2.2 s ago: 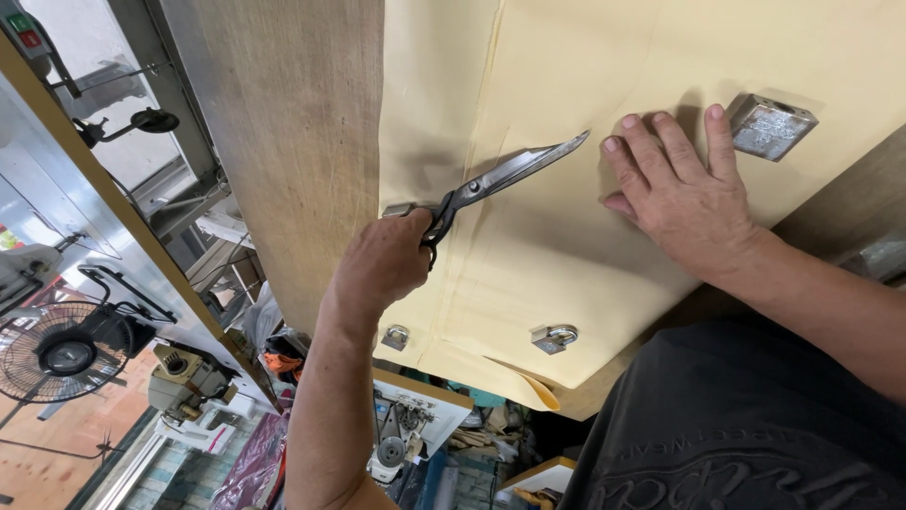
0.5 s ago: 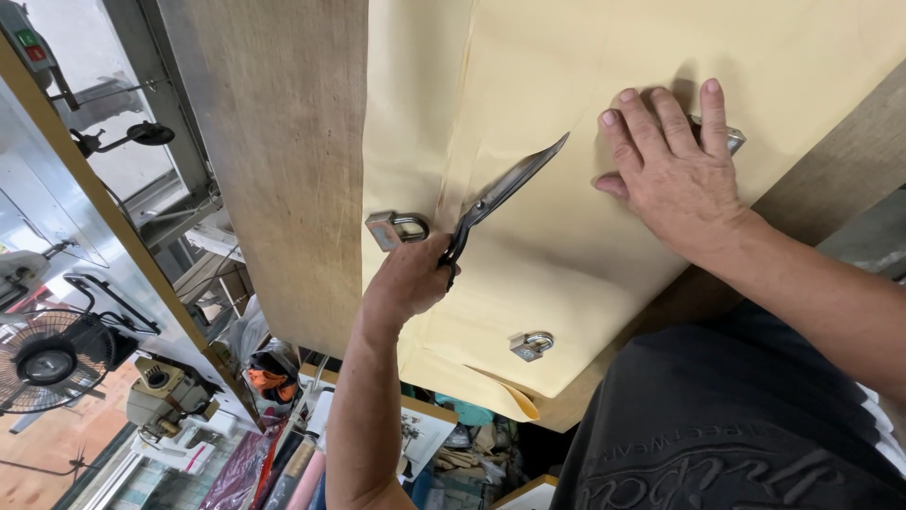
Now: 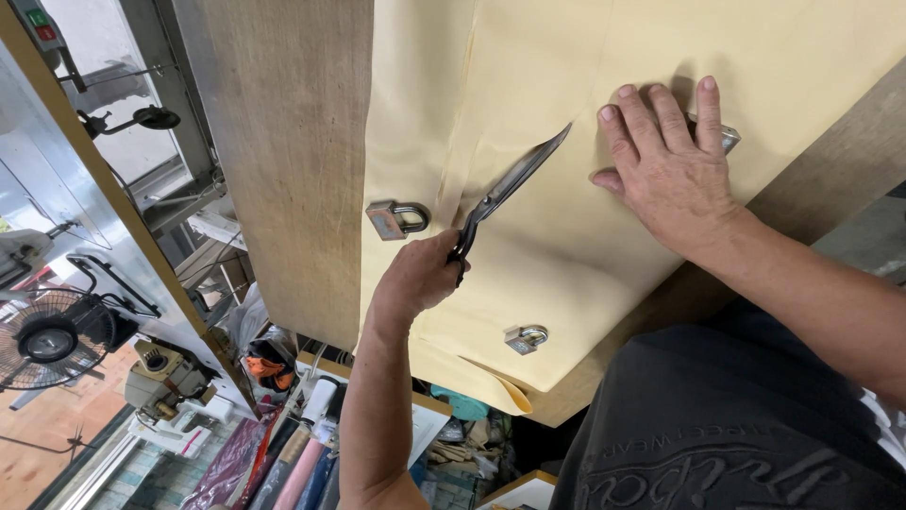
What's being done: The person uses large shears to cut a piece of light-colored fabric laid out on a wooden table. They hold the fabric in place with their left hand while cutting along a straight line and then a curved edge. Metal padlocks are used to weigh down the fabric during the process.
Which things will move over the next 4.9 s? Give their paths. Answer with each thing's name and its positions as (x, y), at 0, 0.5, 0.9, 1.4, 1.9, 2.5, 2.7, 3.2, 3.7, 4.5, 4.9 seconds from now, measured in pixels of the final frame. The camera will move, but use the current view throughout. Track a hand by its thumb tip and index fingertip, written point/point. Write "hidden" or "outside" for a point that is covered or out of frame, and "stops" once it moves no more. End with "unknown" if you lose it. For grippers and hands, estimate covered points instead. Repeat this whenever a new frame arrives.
large metal shears: (490, 201) (498, 203) (509, 205) (525, 203) (539, 199) (552, 196) (554, 195) (559, 185) (569, 171) (583, 147) (585, 139)
left hand: (448, 265)/(456, 262) (467, 268)/(466, 264) (475, 270)/(486, 267) (492, 272)/(513, 260) (509, 276)/(530, 260) (530, 273)/(552, 249) (535, 271)/(556, 245) (540, 263)/(564, 239) (553, 253)/(576, 228) (570, 233)/(587, 214) (571, 230)/(589, 209)
right hand: (579, 176)/(609, 113) (584, 175)/(611, 112) (609, 155)/(613, 112) (614, 159)/(612, 97) (603, 159)/(615, 96) (596, 158)/(620, 98) (599, 159)/(617, 98) (637, 52)/outside (634, 38)/outside (643, 27)/outside (637, 28)/outside

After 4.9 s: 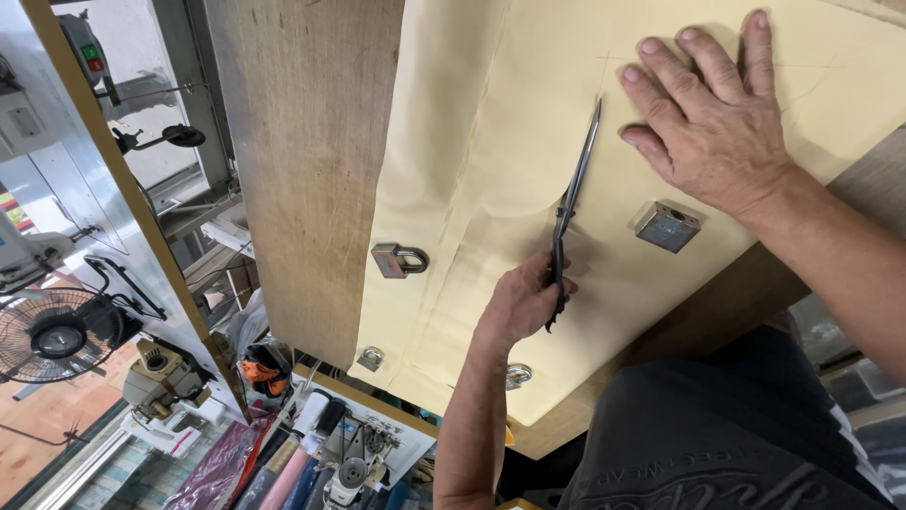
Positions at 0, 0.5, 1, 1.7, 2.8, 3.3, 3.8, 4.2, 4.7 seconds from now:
large metal shears: (566, 211) (571, 197) (578, 181) (576, 158) (568, 222) (582, 354) (544, 401) (516, 404) (444, 407)
pale yellow fabric scrap strip: hidden hidden hidden hidden (512, 182) (512, 182) (512, 182) (512, 174) (460, 232)
left hand: (549, 290)/(568, 271) (562, 276)/(575, 260) (572, 262)/(586, 247) (571, 247)/(579, 231) (564, 317)/(581, 290) (619, 407)/(615, 385) (589, 440)/(587, 422) (554, 446)/(559, 412) (477, 436)/(485, 404)
right hand: (611, 131)/(621, 66) (609, 131)/(625, 58) (610, 132)/(630, 57) (602, 134)/(626, 53) (611, 129)/(642, 45) unknown

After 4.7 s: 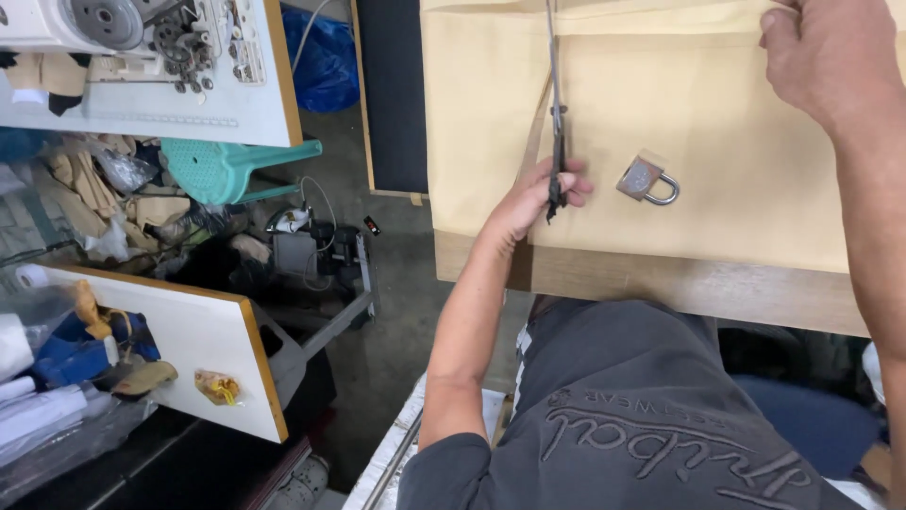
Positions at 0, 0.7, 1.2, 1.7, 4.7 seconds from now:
large metal shears: (556, 111) (565, 116) (703, 153) outside (877, 213)
pale yellow fabric scrap strip: (750, 17) (850, 93) (765, 339) (739, 396) hidden
left hand: (572, 178)/(582, 166) (570, 188)/(571, 178) (680, 222)/(681, 217) (857, 306)/(844, 289) (675, 61)/(676, 45)
right hand: (784, 18)/(778, 46) (813, 128)/(807, 131) (733, 440)/(726, 451) (793, 413)/(784, 408) outside

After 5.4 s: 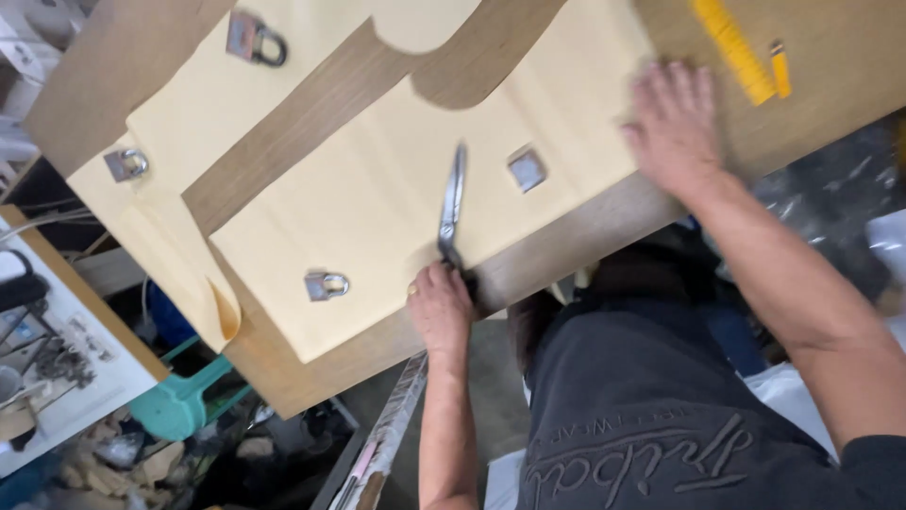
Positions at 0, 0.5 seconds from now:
right hand: (622, 127)/(633, 78) (599, 116)/(608, 60)

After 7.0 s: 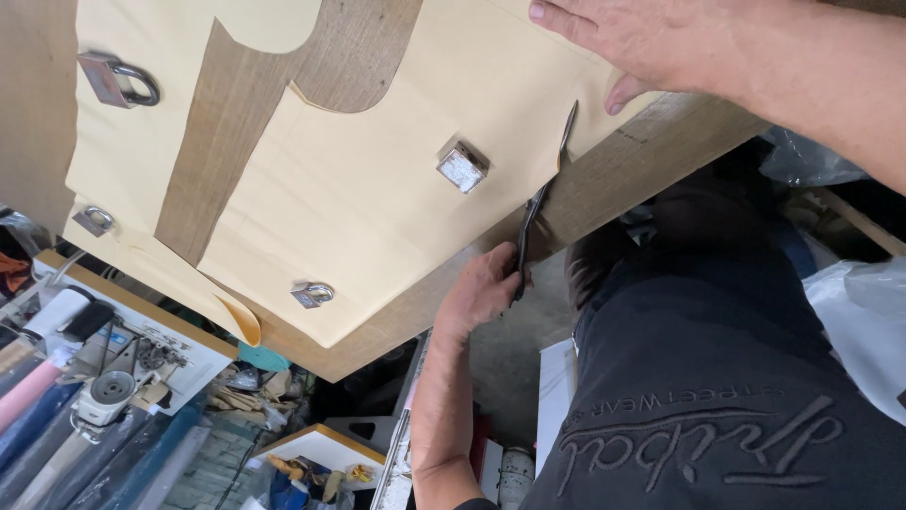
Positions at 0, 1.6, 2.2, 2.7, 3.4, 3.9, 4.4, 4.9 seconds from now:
large metal shears: (541, 195) (537, 179) (623, 172) (704, 100) (694, 90) (692, 93) (695, 86) (666, 74)
left hand: (517, 279)/(520, 281) (498, 244)/(511, 247) (657, 252)/(641, 250) (798, 160)/(796, 130) (787, 142)/(784, 118) (790, 144)/(788, 132) (798, 132)/(794, 122) (766, 116)/(763, 103)
right hand: (617, 111)/(534, 5) (616, 116)/(528, 9) outside/(542, 2) unknown

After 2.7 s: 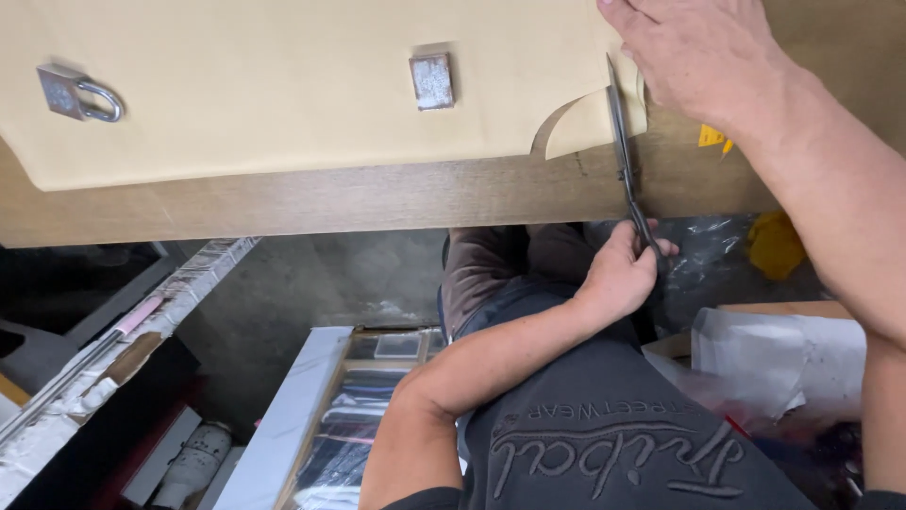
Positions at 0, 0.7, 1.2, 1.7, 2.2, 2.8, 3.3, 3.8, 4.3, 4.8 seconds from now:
large metal shears: (626, 170) (625, 158) (625, 159) (627, 156) (622, 133) (615, 107) (613, 101) (609, 71) (610, 66) (604, 43)
left hand: (656, 244)/(658, 226) (659, 229)/(658, 213) (661, 231)/(659, 223) (666, 226)/(664, 220) (663, 203)/(661, 194) (654, 183)/(655, 172) (653, 177)/(652, 172) (646, 153)/(645, 142) (647, 144)/(647, 140) (644, 126)/(646, 123)

